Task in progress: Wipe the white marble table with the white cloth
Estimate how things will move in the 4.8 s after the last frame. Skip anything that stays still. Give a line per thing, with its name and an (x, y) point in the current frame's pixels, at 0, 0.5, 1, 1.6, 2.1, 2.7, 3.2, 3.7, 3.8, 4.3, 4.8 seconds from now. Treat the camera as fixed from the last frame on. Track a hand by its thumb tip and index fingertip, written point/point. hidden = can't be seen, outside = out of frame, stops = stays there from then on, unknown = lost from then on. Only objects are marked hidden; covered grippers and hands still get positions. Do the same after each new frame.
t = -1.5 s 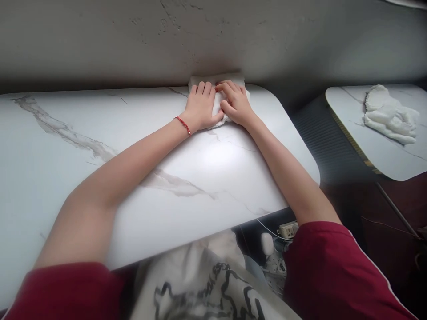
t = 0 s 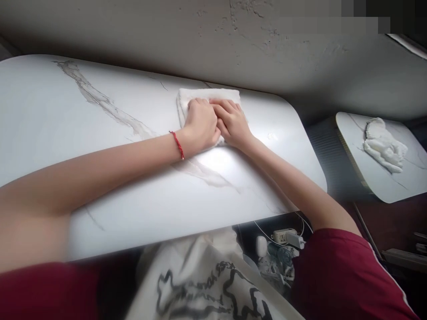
folded white cloth: (209, 115) (194, 94) (193, 95) (198, 134) (186, 184) (112, 103) (91, 92) (92, 91) (91, 91) (72, 121) (35, 214)
left hand: (224, 125)/(214, 116) (208, 89)/(191, 79) (202, 95)/(190, 72) (199, 141)/(190, 111) (186, 187)/(171, 150) (109, 109)/(91, 79) (87, 92)/(67, 69) (90, 93)/(63, 72) (88, 96)/(64, 73) (46, 116)/(52, 117) (1, 229)/(17, 206)
right hand: (212, 117)/(201, 108) (191, 80)/(185, 83) (191, 82)/(185, 84) (202, 138)/(191, 121) (188, 191)/(171, 170) (111, 106)/(93, 92) (78, 88)/(67, 82) (78, 86)/(69, 85) (82, 88)/(71, 85) (56, 129)/(47, 106) (12, 255)/outside

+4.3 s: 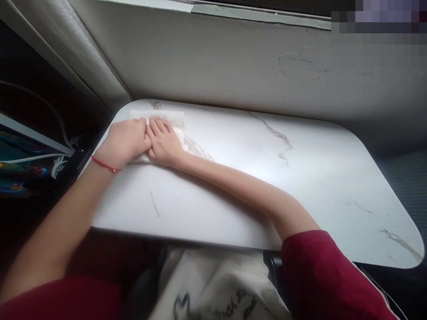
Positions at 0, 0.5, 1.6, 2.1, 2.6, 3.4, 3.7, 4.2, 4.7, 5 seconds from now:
folded white cloth: (153, 136) (127, 192) (197, 114) (197, 112) (197, 112) (204, 158) (230, 211) (248, 170) (256, 127) (255, 123)
left hand: (145, 133)/(144, 133) (117, 196)/(121, 185) (200, 113)/(189, 90) (203, 112)/(193, 96) (206, 108)/(195, 94) (202, 157)/(201, 133) (221, 209)/(225, 176) (245, 167)/(242, 142) (255, 123)/(252, 107) (254, 118)/(251, 107)
right hand: (146, 140)/(143, 126) (114, 214)/(115, 180) (199, 114)/(197, 122) (199, 111)/(194, 119) (195, 110)/(189, 109) (201, 167)/(197, 144) (220, 228)/(212, 194) (244, 180)/(235, 153) (250, 132)/(243, 116) (250, 127)/(243, 111)

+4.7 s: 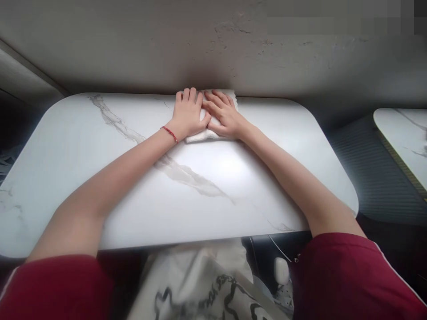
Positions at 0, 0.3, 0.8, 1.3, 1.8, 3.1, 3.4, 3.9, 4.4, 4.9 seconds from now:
folded white cloth: (210, 116) (209, 111) (208, 110) (207, 120) (230, 186) (285, 115) (287, 116) (287, 115) (287, 115) (292, 126)
left hand: (208, 112)/(204, 95) (206, 106)/(203, 95) (205, 105)/(201, 93) (203, 119)/(198, 101) (233, 186)/(223, 156) (289, 113)/(284, 98) (292, 114)/(286, 99) (289, 116)/(283, 102) (288, 116)/(281, 101) (295, 128)/(286, 108)
right hand: (204, 122)/(196, 106) (203, 116)/(195, 101) (203, 113)/(195, 98) (203, 128)/(198, 112) (236, 197)/(220, 171) (290, 112)/(279, 102) (291, 114)/(279, 105) (292, 114)/(279, 107) (292, 113)/(279, 107) (298, 128)/(286, 117)

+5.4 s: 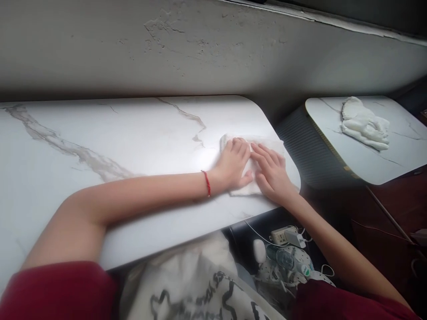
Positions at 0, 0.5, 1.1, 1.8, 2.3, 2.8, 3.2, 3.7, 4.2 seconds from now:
folded white cloth: (252, 164) (199, 129) (180, 116) (173, 180) (128, 147) (84, 122) (83, 122) (93, 163) (42, 236)
left hand: (251, 171)/(246, 146) (195, 135)/(192, 113) (177, 117)/(171, 100) (168, 186)/(163, 158) (120, 150)/(120, 130) (68, 119)/(71, 103) (72, 124)/(71, 107) (68, 170)/(68, 147) (8, 255)/(10, 216)
right hand: (258, 172)/(247, 152) (199, 134)/(189, 119) (177, 113)/(168, 105) (173, 186)/(153, 164) (121, 154)/(107, 133) (69, 121)/(68, 112) (70, 122)/(66, 115) (76, 172)/(69, 151) (18, 260)/(4, 226)

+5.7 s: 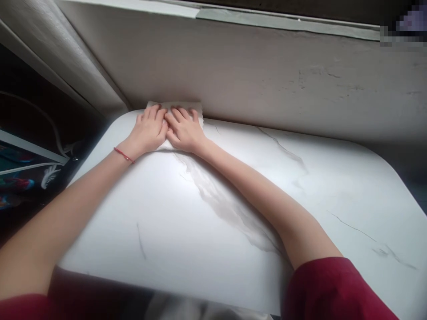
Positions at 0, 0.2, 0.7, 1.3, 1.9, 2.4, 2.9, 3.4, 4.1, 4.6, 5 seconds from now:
folded white cloth: (173, 126) (171, 125) (172, 125) (183, 200) (216, 217) (227, 173) (230, 139) (230, 139) (287, 263) (295, 203) (299, 153)
left hand: (167, 123)/(167, 112) (171, 121)/(169, 110) (169, 123)/(167, 106) (180, 205)/(180, 177) (212, 216)/(212, 185) (226, 168)/(228, 148) (230, 132)/(234, 120) (231, 136)/(229, 119) (286, 264)/(283, 221) (302, 205)/(295, 174) (308, 154)/(299, 135)
right hand: (169, 128)/(164, 117) (168, 126)/(163, 116) (167, 126)/(164, 117) (180, 219)/(180, 182) (206, 236)/(208, 194) (230, 173)/(232, 147) (233, 136)/(236, 119) (233, 138)/(236, 119) (293, 270)/(310, 240) (306, 202)/(300, 175) (308, 152)/(302, 135)

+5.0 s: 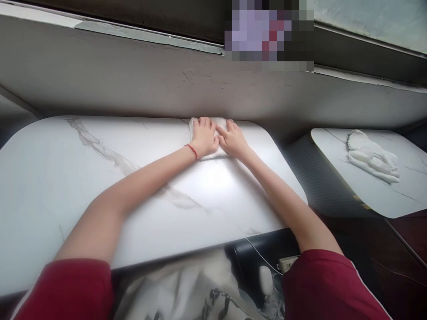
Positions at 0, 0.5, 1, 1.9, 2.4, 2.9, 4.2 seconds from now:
folded white cloth: (213, 138) (212, 138) (251, 199) (247, 134) (246, 135) (269, 165) (221, 135)
left hand: (216, 137)/(209, 124) (216, 136)/(207, 123) (258, 203)/(246, 177) (251, 134)/(246, 123) (250, 135)/(248, 123) (271, 170)/(271, 153) (220, 134)/(220, 124)
right hand: (218, 136)/(214, 124) (219, 134)/(214, 124) (265, 195)/(253, 174) (251, 129)/(248, 121) (254, 132)/(250, 123) (280, 170)/(276, 155) (221, 134)/(226, 122)

